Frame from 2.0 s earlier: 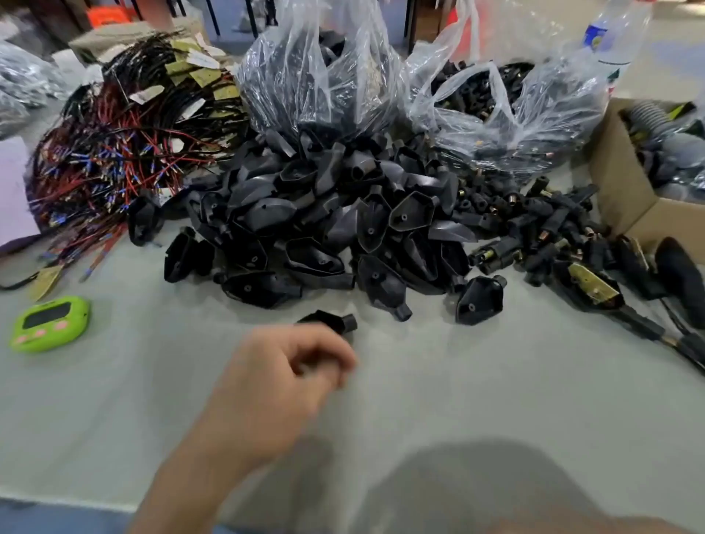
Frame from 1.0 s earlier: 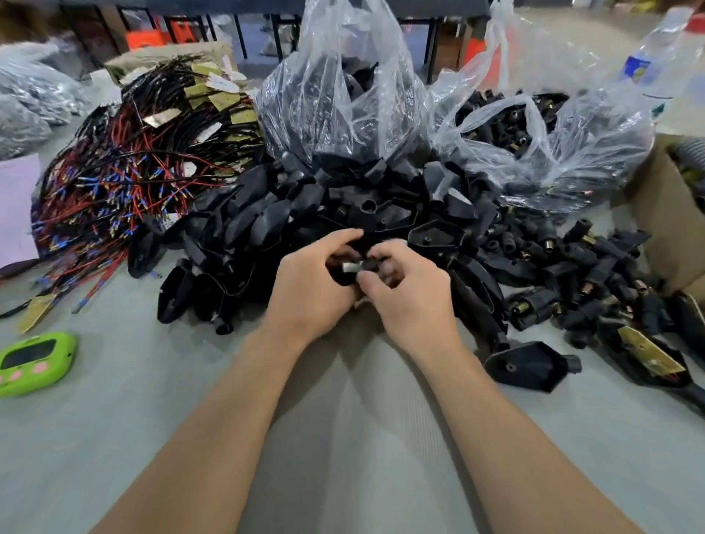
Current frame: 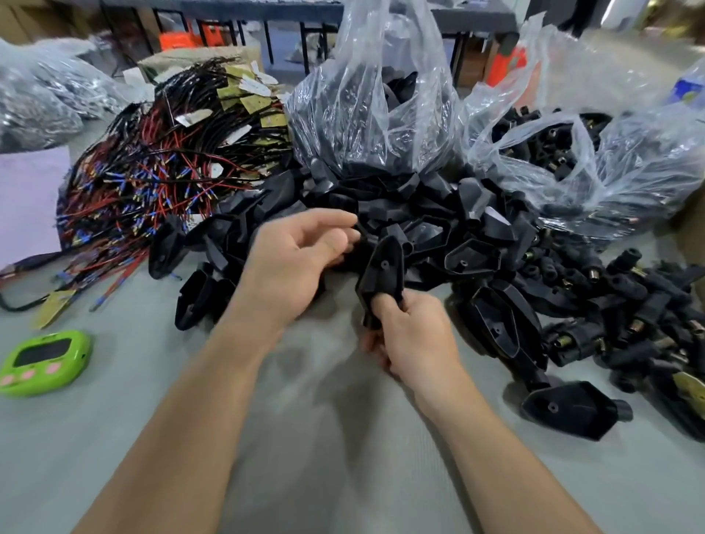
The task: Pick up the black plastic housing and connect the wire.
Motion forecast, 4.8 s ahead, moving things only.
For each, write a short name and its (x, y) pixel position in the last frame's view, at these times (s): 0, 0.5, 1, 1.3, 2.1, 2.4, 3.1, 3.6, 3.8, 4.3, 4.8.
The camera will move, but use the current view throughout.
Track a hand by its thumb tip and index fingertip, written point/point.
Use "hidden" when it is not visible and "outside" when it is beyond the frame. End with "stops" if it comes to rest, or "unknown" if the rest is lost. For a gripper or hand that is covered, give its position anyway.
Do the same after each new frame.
black plastic housing: (382, 275) (371, 270) (378, 262) hidden hidden hidden (357, 367) (357, 367) (375, 355) (398, 339) (413, 338)
LED board with red and black wire: hidden hidden hidden (357, 251) (470, 220) (435, 278) (444, 290) (445, 287) (438, 286) (425, 283) (437, 285)
left hand: (338, 235)/(354, 220) (198, 141)/(155, 113) (197, 36)/(202, 30) (450, 242)/(450, 241) (430, 260)/(454, 255) (428, 310)/(429, 336) (368, 292)/(336, 261) (390, 278)/(371, 265) (382, 273)/(388, 283) (378, 268)/(413, 256) (375, 247)/(411, 275)
right hand: (376, 299)/(362, 324) (374, 291)/(359, 319) (379, 288)/(366, 315) (410, 286)/(399, 287) (482, 193)/(495, 182) (436, 263)/(431, 257) (425, 326)/(426, 312) (438, 317)/(424, 305) (433, 313)/(427, 320) (407, 314)/(399, 319) (416, 313)/(410, 320)

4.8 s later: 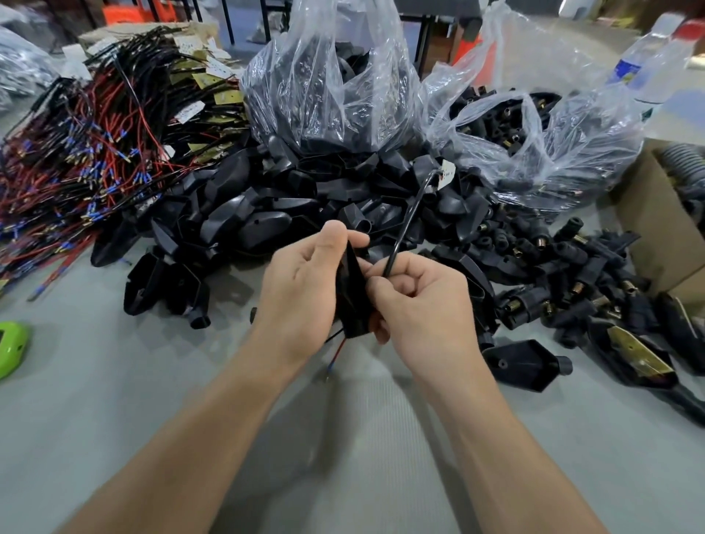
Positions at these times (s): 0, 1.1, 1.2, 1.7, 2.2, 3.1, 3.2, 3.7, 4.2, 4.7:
black plastic housing: (351, 292) (346, 302) (338, 292) (338, 313) (370, 308) (439, 242) (454, 239) (495, 249) (390, 268) (377, 268)
LED board with red and black wire: (392, 255) (441, 247) (451, 248) (447, 264) (449, 270) (471, 241) (496, 226) (429, 348) (410, 359) (401, 344)
left hand: (329, 219)/(367, 246) (358, 248)/(382, 254) (348, 237)/(364, 252) (359, 240)/(369, 266) (378, 289)/(378, 272) (354, 287)/(380, 261) (345, 290)/(376, 272) (310, 384)/(338, 392) (379, 277)/(393, 249) (371, 272)/(379, 233)
right hand: (373, 285)/(367, 290) (381, 281)/(387, 277) (383, 284)/(388, 282) (354, 284)/(358, 283) (355, 292)/(363, 297) (420, 249)/(413, 256) (443, 237)/(441, 242) (495, 227)/(481, 224) (388, 261)/(402, 270) (389, 262)/(378, 270)

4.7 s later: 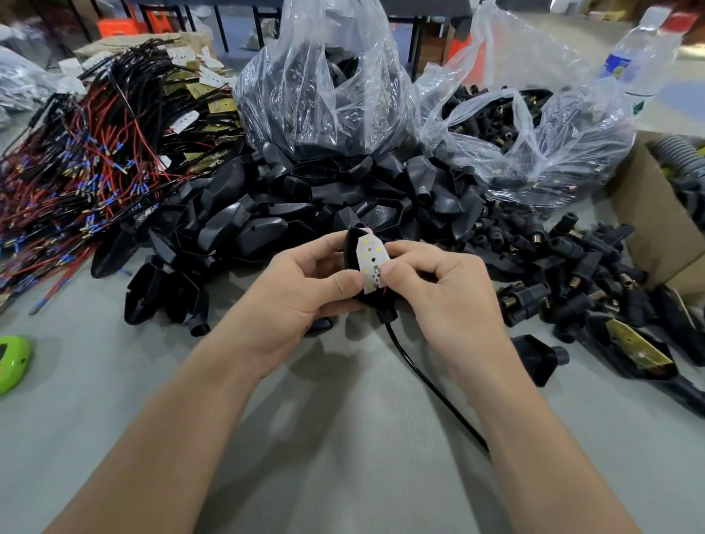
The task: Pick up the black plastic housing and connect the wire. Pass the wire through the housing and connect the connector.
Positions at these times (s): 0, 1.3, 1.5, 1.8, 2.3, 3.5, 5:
black plastic housing: (363, 270) (301, 239) (305, 237) (310, 242) (320, 259) (352, 409) (375, 469)
LED board with red and black wire: (397, 344) (359, 285) (369, 279) (376, 274) (391, 260) (395, 327) (378, 372)
left hand: (364, 274)/(372, 235) (288, 234)/(296, 222) (289, 233)/(304, 222) (289, 223)/(306, 224) (302, 247)/(314, 238) (407, 253)/(418, 236) (428, 248)/(441, 239)
right hand: (382, 263)/(371, 271) (380, 291)/(369, 303) (391, 283)/(380, 297) (398, 276)/(388, 286) (448, 241)/(421, 241) (396, 297)/(383, 292) (470, 248)/(472, 238)

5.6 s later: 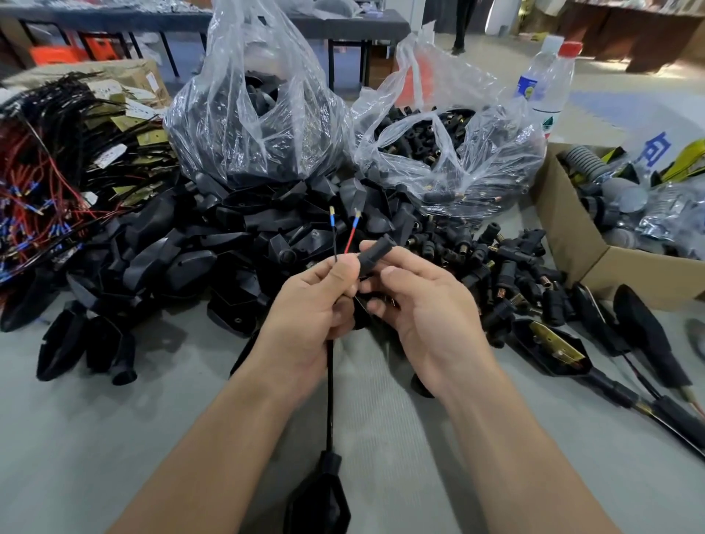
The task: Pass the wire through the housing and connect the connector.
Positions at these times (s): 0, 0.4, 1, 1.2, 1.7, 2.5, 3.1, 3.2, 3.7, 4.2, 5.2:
black plastic housing: (318, 501) (319, 502) (316, 504) (319, 505) (320, 514) (316, 510) (321, 510) (324, 517) (325, 521) (326, 530) hidden
LED board with red and black wire: (329, 380) (328, 380) (336, 386) (343, 411) (389, 388) (413, 395) (423, 402) (418, 397) (408, 393) (377, 390) (372, 394)
black cylindrical connector with brass thread: (373, 254) (364, 255) (400, 281) (390, 288) (321, 258) (316, 268) (320, 274) (321, 275) (327, 276) (326, 272) (314, 274)
left hand: (354, 256)/(358, 283) (341, 245)/(365, 281) (389, 294)/(366, 265) (397, 297)/(398, 257) (335, 253)/(337, 255) (335, 288)/(319, 263) (335, 288)/(323, 262) (336, 288)/(323, 261) (347, 295)/(336, 265) (344, 288)/(331, 269) (327, 293)/(324, 265)
right hand: (379, 273)/(354, 253) (352, 285)/(334, 272) (373, 269)/(366, 267) (379, 263)/(372, 266) (401, 259)/(390, 256) (373, 275)/(371, 291) (371, 285)/(362, 280) (366, 285)/(359, 281) (369, 286)/(366, 288) (389, 265)/(382, 271) (358, 297)/(345, 275)

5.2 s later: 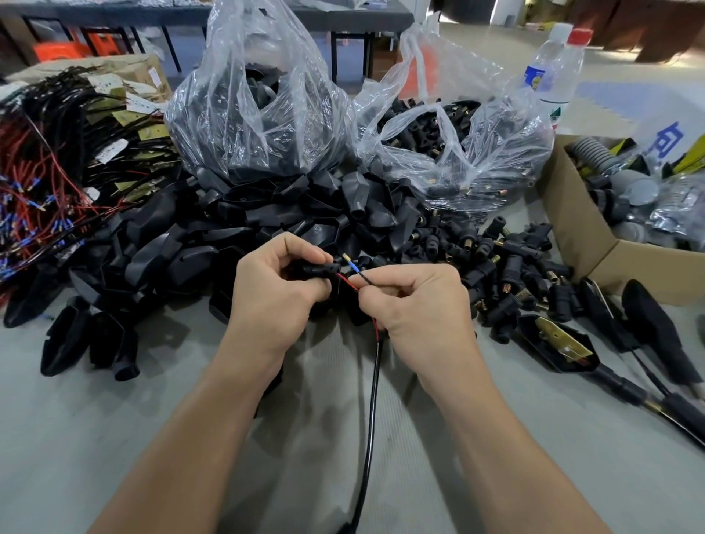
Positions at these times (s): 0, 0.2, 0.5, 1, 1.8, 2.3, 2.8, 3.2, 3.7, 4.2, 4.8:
black plastic housing: hidden hidden hidden (337, 531) hidden hidden hidden hidden (363, 532) (358, 528) (354, 526)
LED board with red and black wire: (374, 391) (383, 391) (375, 392) (359, 393) (387, 405) (395, 400) (411, 399) (406, 399) (392, 394) (391, 388) (385, 389)
black cylindrical connector with brass thread: (316, 270) (315, 273) (318, 271) (316, 267) (328, 279) (336, 275) (336, 274) (339, 273) stops
left hand: (330, 289)/(326, 261) (330, 295)/(338, 267) (353, 284)/(343, 260) (352, 288)/(328, 249) (349, 301)/(349, 265) (347, 289)/(351, 261) (345, 277)/(332, 248) (347, 269)/(335, 246) (348, 271)/(336, 250) (347, 267)/(314, 236) (299, 234)/(356, 255)
right hand: (360, 293)/(347, 270) (358, 290)/(342, 272) (352, 283)/(341, 274) (370, 271)/(353, 251) (356, 288)/(355, 297) (372, 280)/(368, 288) (376, 281)/(372, 289) (369, 279)/(361, 289) (362, 286)/(356, 289) (370, 296)/(369, 253) (368, 299)/(353, 264)

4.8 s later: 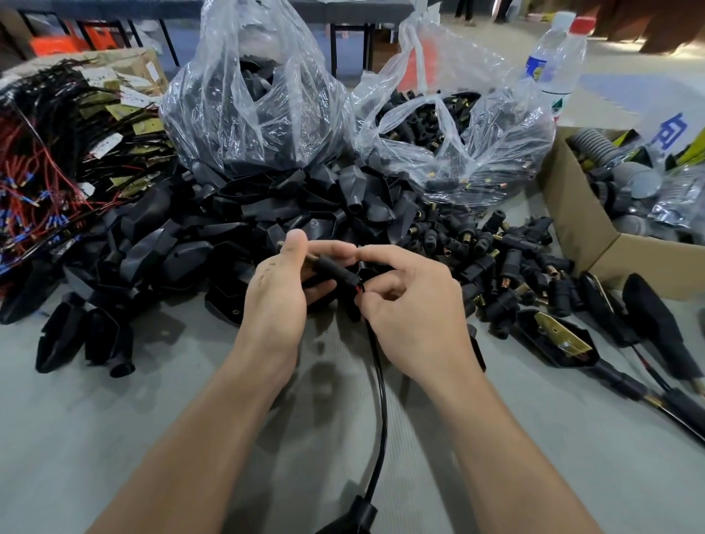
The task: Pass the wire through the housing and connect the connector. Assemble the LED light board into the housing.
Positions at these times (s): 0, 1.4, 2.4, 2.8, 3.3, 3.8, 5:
black plastic housing: (349, 522) (438, 487) (440, 484) (444, 478) (377, 413) (340, 355) (327, 282)
LED board with red and black wire: (381, 385) (320, 296) (347, 271) (322, 256) (294, 269) (400, 211) (453, 245)
black cylindrical connector with brass thread: (337, 271) (288, 274) (324, 261) (349, 272) (337, 295) (388, 251) (411, 255)
left hand: (294, 229)/(351, 250) (244, 214)/(280, 241) (316, 239)/(321, 252) (334, 255)/(347, 256) (224, 216)/(256, 230) (331, 252)/(350, 256) (334, 254)/(343, 250)
right hand: (365, 294)/(349, 259) (330, 306)/(321, 310) (359, 278)/(355, 293) (347, 284)/(342, 276) (332, 306)/(337, 319) (373, 265)/(367, 261) (392, 268)/(397, 246)

